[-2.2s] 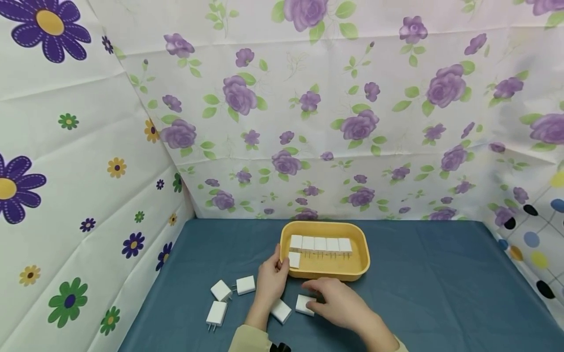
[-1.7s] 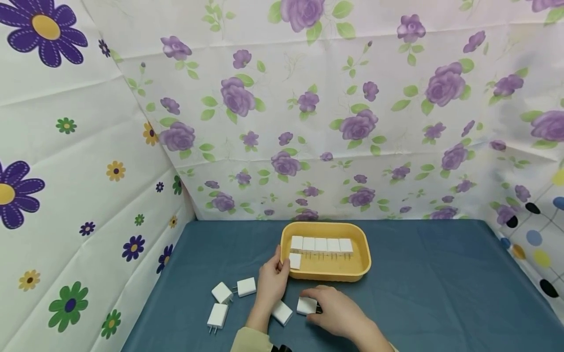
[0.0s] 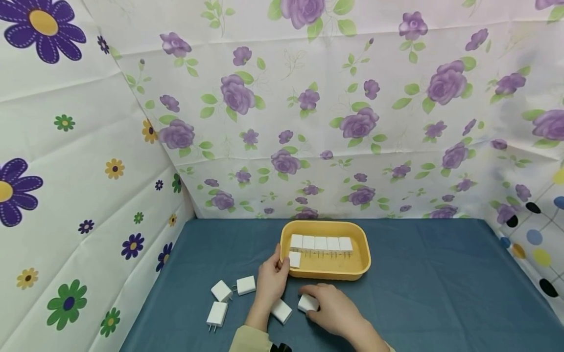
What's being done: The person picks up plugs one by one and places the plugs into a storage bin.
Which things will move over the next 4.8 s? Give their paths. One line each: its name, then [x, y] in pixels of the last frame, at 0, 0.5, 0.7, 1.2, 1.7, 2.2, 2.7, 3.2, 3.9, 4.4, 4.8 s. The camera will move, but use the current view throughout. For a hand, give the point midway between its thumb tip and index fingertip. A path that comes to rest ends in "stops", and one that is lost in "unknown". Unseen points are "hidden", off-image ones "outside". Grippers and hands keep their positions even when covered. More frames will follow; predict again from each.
white plug: [308, 303] [309, 293] [312, 289] [314, 274] [313, 257] [304, 253] [304, 257] [307, 256] [306, 258] stops
right hand: [297, 300] [298, 287] [300, 281] [304, 266] [305, 250] [296, 248] [297, 253] [299, 255] [300, 256] [303, 246] [326, 239]

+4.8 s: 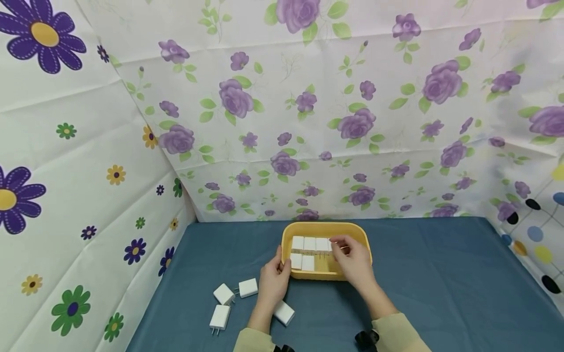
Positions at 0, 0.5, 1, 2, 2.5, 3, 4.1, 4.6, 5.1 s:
white plug: [284, 313] [284, 313] [284, 313] [284, 313] [283, 313] [284, 314] [299, 291] [311, 262] [322, 253]
right hand: [327, 240] [367, 239] [362, 247] stops

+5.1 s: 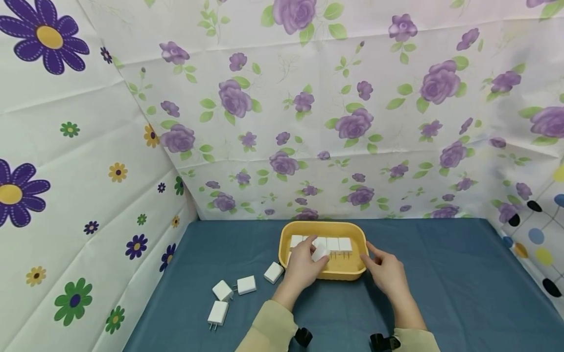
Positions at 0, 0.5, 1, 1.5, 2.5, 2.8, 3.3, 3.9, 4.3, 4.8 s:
left hand: [319, 244] [322, 254] [320, 261] [321, 262] [319, 257] [319, 258] [318, 258] [318, 251] [317, 250] [309, 247]

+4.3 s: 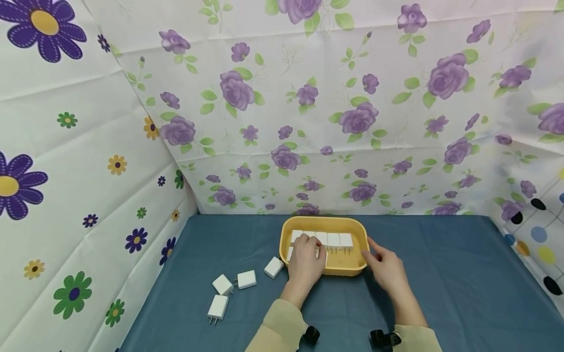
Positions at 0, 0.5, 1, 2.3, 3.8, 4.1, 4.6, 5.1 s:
white plug: [274, 267] [274, 267] hidden [275, 272] [279, 277] [281, 278] [286, 280] [291, 283]
left hand: [318, 245] [310, 242] [278, 237] [275, 264] [277, 270] [281, 274] [288, 278] [295, 281]

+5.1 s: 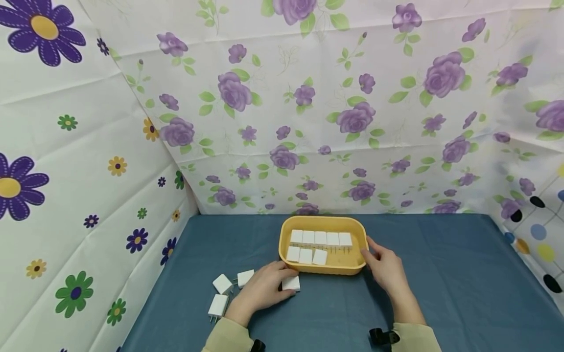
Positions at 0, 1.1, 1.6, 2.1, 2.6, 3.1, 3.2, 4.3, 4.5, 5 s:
white plug: [291, 283] [315, 283] [323, 268] [332, 250] [334, 248] [336, 252] stops
left hand: [295, 280] [320, 279] [326, 264] [332, 246] [334, 246] [335, 252] [335, 252] [330, 254] stops

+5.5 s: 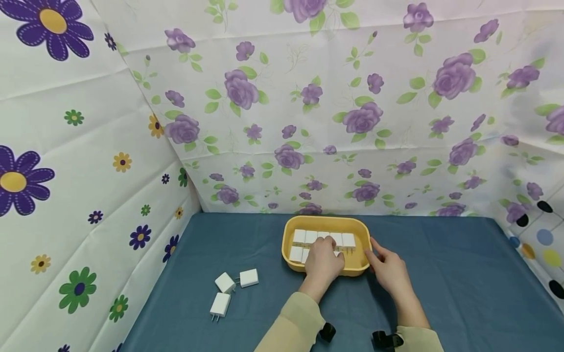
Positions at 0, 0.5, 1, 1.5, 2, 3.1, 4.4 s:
left hand: [334, 250] [335, 245] [293, 240] [268, 252] [265, 262] [262, 273] [253, 273]

